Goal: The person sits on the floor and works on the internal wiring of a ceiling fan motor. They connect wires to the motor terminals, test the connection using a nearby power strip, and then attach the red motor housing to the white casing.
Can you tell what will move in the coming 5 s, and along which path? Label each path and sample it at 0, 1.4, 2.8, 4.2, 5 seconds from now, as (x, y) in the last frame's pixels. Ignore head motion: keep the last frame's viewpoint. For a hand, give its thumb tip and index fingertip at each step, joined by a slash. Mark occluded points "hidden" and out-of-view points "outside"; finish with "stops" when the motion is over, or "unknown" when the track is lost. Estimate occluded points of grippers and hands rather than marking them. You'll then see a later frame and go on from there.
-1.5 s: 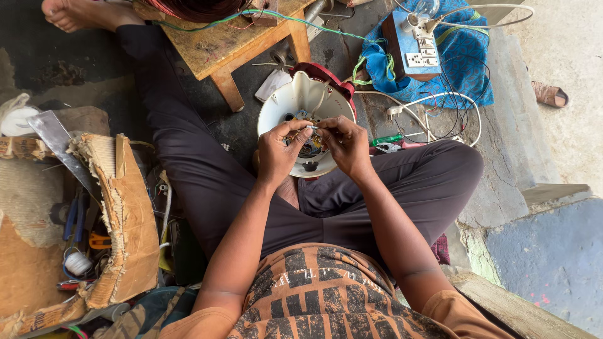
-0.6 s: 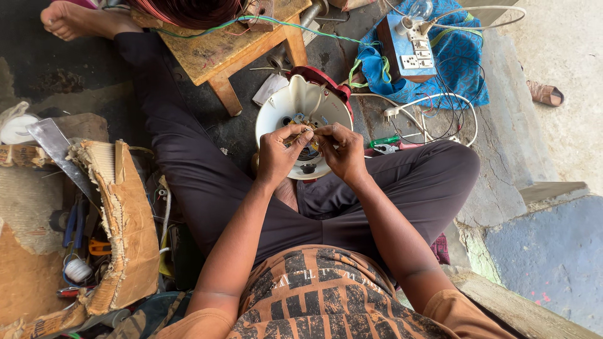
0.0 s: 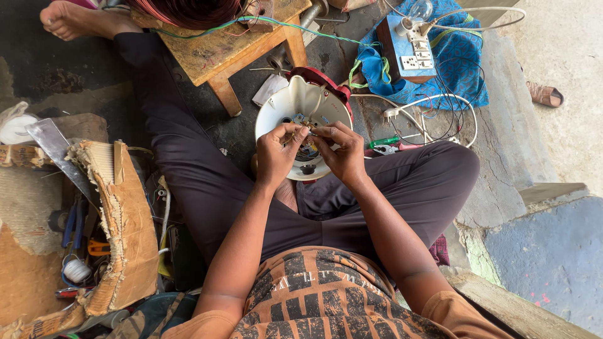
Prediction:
black test lead wires with white plug: (441, 111) (445, 103) (369, 185) (321, 167) (368, 183)
left hand: (307, 130)/(305, 131) (293, 137)/(291, 130) (347, 218)/(374, 177) (172, 188)/(188, 177) (324, 191)/(340, 189)
right hand: (313, 139)/(315, 130) (431, 94)/(447, 94) (404, 191)/(397, 189) (498, 136)/(506, 121) (419, 72)/(421, 53)

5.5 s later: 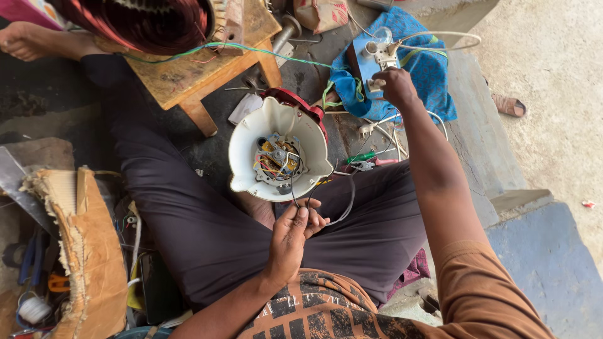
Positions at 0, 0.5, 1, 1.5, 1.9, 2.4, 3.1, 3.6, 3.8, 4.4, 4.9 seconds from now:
black test lead wires with white plug: (351, 198) (324, 204) (318, 218) (299, 208) (310, 212) (302, 204) (304, 207) stops
blue power strip box with bulb: (375, 64) (359, 86) stops
left hand: (305, 208)/(321, 204) (281, 210)/(293, 199) (297, 216)/(303, 207) (301, 215)/(302, 206) (262, 203)/(268, 189) (264, 186)/(263, 191) (270, 175)/(269, 182) (266, 174)/(267, 180) stops
right hand: (381, 88)/(373, 77) (354, 110)/(350, 94) (344, 190)/(341, 188) (302, 226)/(302, 219) (371, 157)/(366, 144) (359, 133)/(352, 129) (351, 137)/(345, 136) (346, 134)/(340, 133) stops

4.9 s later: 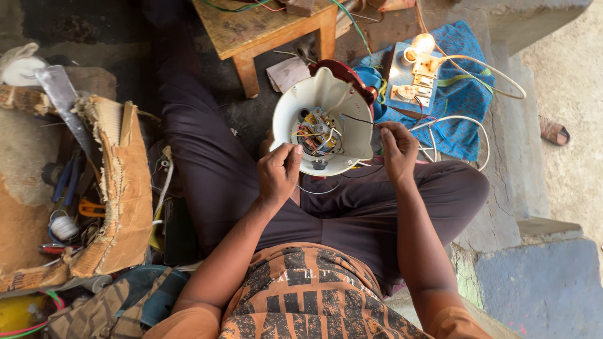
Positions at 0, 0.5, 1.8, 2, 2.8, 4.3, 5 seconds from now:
left hand: (301, 146)/(299, 153) (295, 153)/(295, 161) (294, 165)/(286, 177) (294, 161)/(284, 176) (293, 161)/(284, 176) (303, 166)/(294, 181) (307, 167)/(297, 182)
right hand: (385, 129)/(378, 127) (385, 129)/(379, 128) (385, 129)/(379, 127) (386, 130)/(380, 128) (371, 151)/(370, 147) (368, 163)/(366, 162) (356, 163)/(354, 158)

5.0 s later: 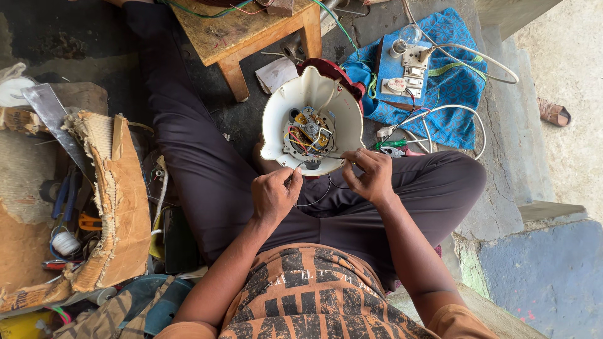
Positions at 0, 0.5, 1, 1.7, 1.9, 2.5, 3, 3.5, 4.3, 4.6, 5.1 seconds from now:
black test lead wires with white plug: (321, 198) (321, 198) (321, 199) (324, 198) (325, 198) (324, 199) (322, 202) (319, 198) (319, 202) (317, 205) (303, 197)
left hand: (299, 168)/(290, 183) (299, 168)/(288, 187) (298, 168)/(290, 184) (300, 169)/(291, 184) (301, 168)/(292, 184) (309, 169)/(297, 186) (301, 181)/(312, 178) (288, 179)/(298, 179) (292, 182)/(301, 181) (292, 184)/(302, 182) (260, 176)/(266, 185)
right hand: (348, 161)/(345, 157) (348, 163)/(344, 159) (349, 159)/(346, 156) (359, 164)/(356, 161) (359, 163)/(358, 160) (359, 162)/(355, 159) (363, 186)/(360, 178) (364, 150)/(366, 157) (390, 90)/(381, 83) (392, 87)/(379, 85) (389, 128)/(391, 116)

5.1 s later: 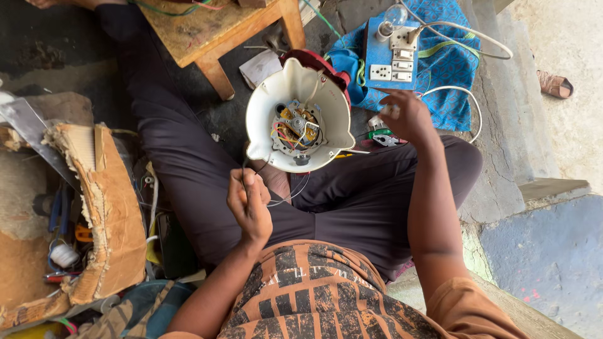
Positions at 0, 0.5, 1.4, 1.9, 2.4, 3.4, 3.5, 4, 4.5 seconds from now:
black test lead wires with white plug: (297, 193) (294, 200) (302, 223) (291, 210) (297, 223) (306, 200) (304, 204) stops
thin motor lead wires: (296, 131) (296, 131) (296, 131) (296, 131) (296, 131) (296, 131) (296, 131) (288, 153) (288, 144)
left hand: (248, 175)/(256, 184) (260, 180)/(268, 193) (287, 190)/(296, 190) (277, 186)/(292, 172) (274, 171)/(280, 165) (264, 162)/(265, 162) (263, 162)/(263, 161) (288, 174)/(285, 165) (281, 167)/(277, 157)
right hand: (380, 115)/(381, 102) (380, 111)/(382, 107) (313, 193)/(316, 190) (288, 207)/(290, 205) (309, 167)/(314, 157) (313, 143)/(314, 138) (323, 129)/(325, 127) (288, 159)/(282, 150) (299, 151)/(301, 149)

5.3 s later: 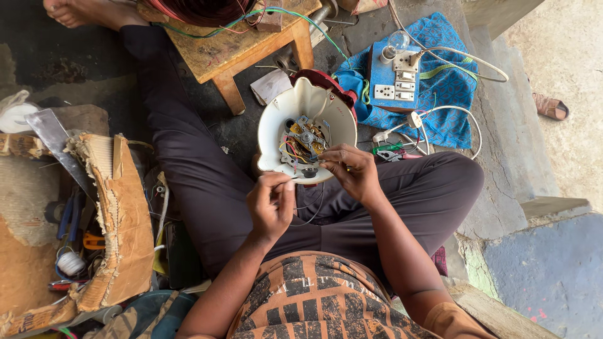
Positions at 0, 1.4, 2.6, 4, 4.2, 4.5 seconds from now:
left hand: (291, 180)/(288, 175) (309, 163)/(306, 158) (305, 153)/(302, 148) (312, 156)/(310, 153) stops

